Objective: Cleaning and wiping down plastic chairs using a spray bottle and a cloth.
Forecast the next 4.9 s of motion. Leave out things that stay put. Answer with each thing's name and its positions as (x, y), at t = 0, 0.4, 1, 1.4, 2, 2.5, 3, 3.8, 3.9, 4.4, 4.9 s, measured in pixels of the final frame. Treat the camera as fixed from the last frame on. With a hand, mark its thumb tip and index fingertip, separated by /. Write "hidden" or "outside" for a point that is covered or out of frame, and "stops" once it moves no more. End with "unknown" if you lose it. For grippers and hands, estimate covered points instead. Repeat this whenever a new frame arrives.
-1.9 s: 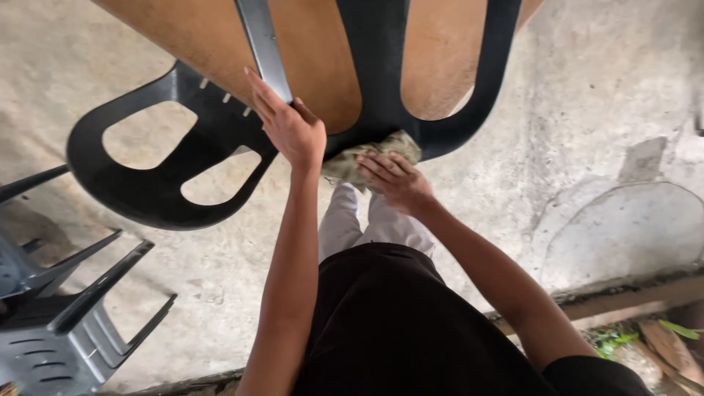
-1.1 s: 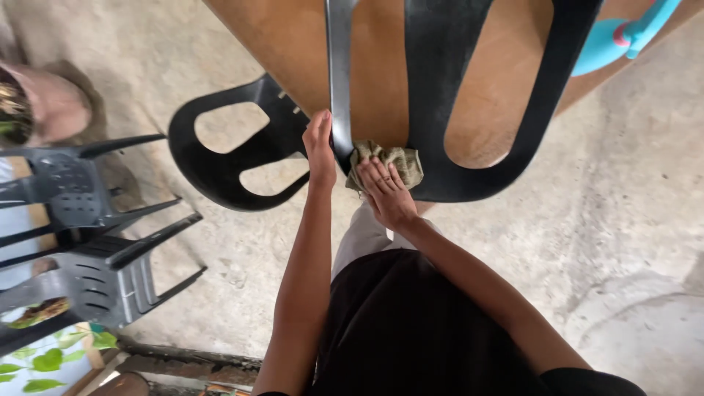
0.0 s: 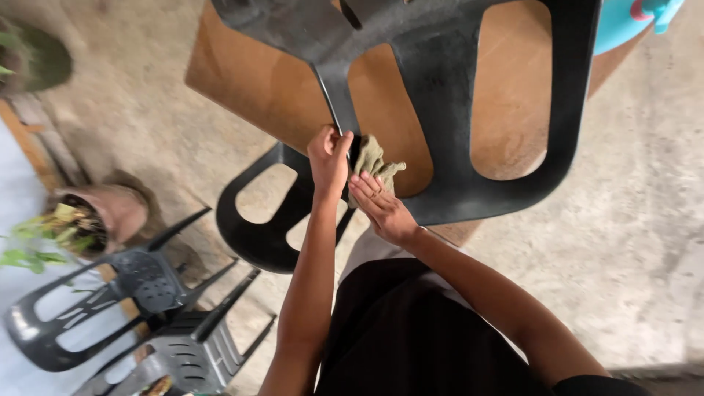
black plastic chair: (435, 49) (383, 77) (349, 57) (349, 45) (424, 32) outside outside outside outside outside outside
olive green cloth: (374, 167) (423, 207) (482, 45) (443, 130) outside outside outside outside outside outside outside
left hand: (349, 134)/(345, 144) (417, 154)/(402, 119) (391, 156)/(368, 124) (405, 146)/(377, 115) outside outside outside outside outside outside outside
right hand: (367, 205)/(352, 186) (419, 218)/(405, 210) (460, 80)/(454, 53) (455, 138)/(443, 121) outside outside outside outside outside outside outside

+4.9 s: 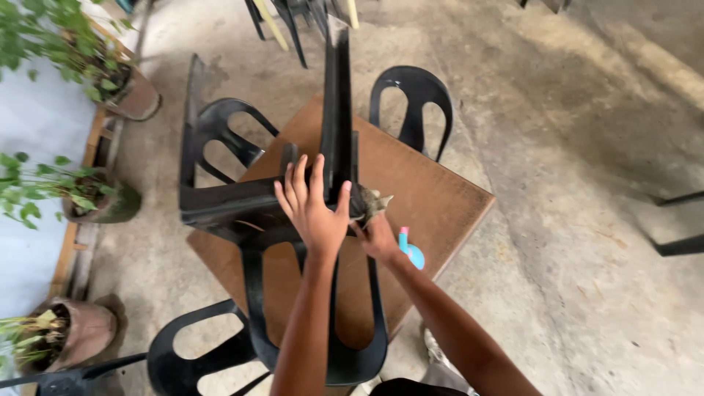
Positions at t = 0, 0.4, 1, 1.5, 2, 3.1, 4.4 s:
black plastic chair: (295, 229) (280, 232) (317, 241) (337, 236) (338, 250) (324, 234) (342, 228)
olive green cloth: (368, 204) (339, 207) (278, 216) (289, 224) (239, 210) (327, 297) (281, 182)
left hand: (346, 184)/(321, 158) (306, 190)/(228, 176) (284, 211)/(250, 203) (284, 208)/(259, 202) (272, 219)/(270, 211) (308, 291)/(321, 264) (336, 292)/(323, 258)
right hand: (348, 222)/(352, 194) (326, 227)/(324, 198) (286, 232)/(262, 196) (296, 251)/(285, 229) (245, 224)/(231, 210) (307, 341)/(297, 309) (276, 201)/(262, 179)

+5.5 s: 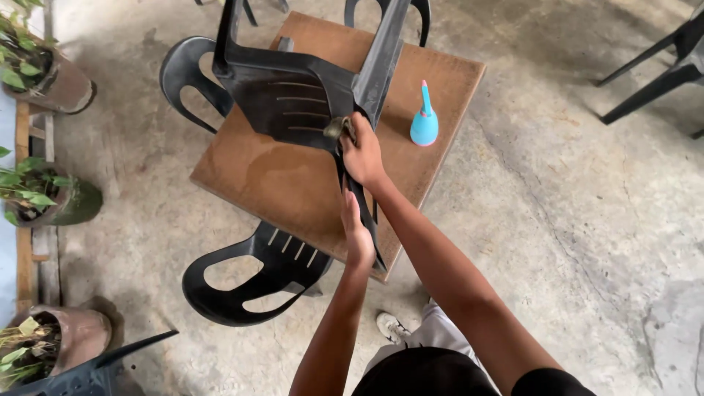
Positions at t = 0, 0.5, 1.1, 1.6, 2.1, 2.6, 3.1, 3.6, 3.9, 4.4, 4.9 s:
black plastic chair: (324, 110) (332, 101) (353, 114) (322, 113) (272, 132) (267, 141) (278, 131) (238, 156) (261, 133) (295, 124) (295, 135)
olive green cloth: (340, 129) (361, 207) (375, 214) (364, 213) (338, 197) (328, 196) (326, 202) (306, 168) (303, 88) outside (268, 11)
left hand: (351, 198)/(351, 178) (330, 198)/(341, 179) (351, 197)/(352, 181) (335, 207)/(343, 213) (298, 233)/(276, 242) (281, 244)/(268, 253) (294, 235)/(281, 237) (297, 183)/(291, 172) (294, 88)/(291, 85) (254, 40)/(268, 33) (263, 60)/(260, 55)
right hand: (345, 136)/(348, 123) (366, 211)/(366, 206) (379, 217)/(373, 216) (358, 205)/(357, 203) (320, 207)/(333, 184) (311, 218)/(330, 189) (302, 217)/(327, 200) (313, 161)/(306, 153) (304, 90)/(302, 53) outside (284, 30)/(267, 7)

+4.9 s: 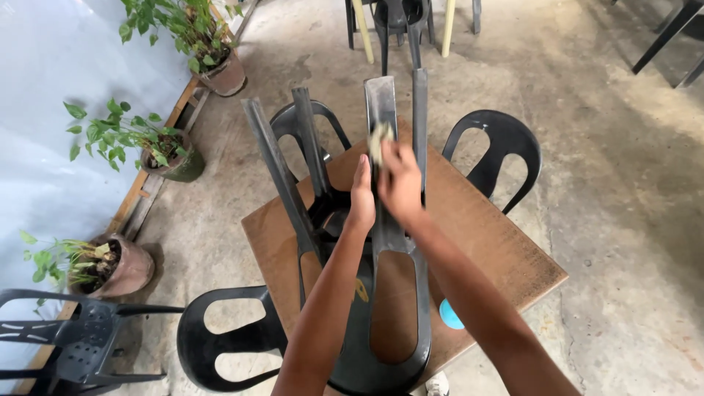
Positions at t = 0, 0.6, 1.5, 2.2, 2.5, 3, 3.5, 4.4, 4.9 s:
black plastic chair: (354, 236) (367, 228) (363, 222) (372, 214) (363, 212) (359, 219) (355, 236) (358, 236) (379, 241)
olive green cloth: (381, 143) (389, 222) (393, 211) (390, 199) (406, 215) (416, 219) (429, 210) (420, 230) (428, 327)
left hand: (362, 164)/(366, 152) (362, 152)/(374, 140) (370, 184)/(380, 175) (369, 184)/(392, 189) (371, 186)/(385, 197) (376, 196)/(381, 207) (342, 230)/(339, 247) (354, 224)/(352, 243) (397, 249)/(386, 224)
right hand: (387, 163)/(381, 141) (385, 234)/(384, 226) (399, 214)/(393, 202) (394, 210)/(392, 202) (413, 219)/(409, 210) (428, 216)/(431, 213) (433, 217)/(435, 211) (422, 249)/(428, 233) (420, 340)/(432, 319)

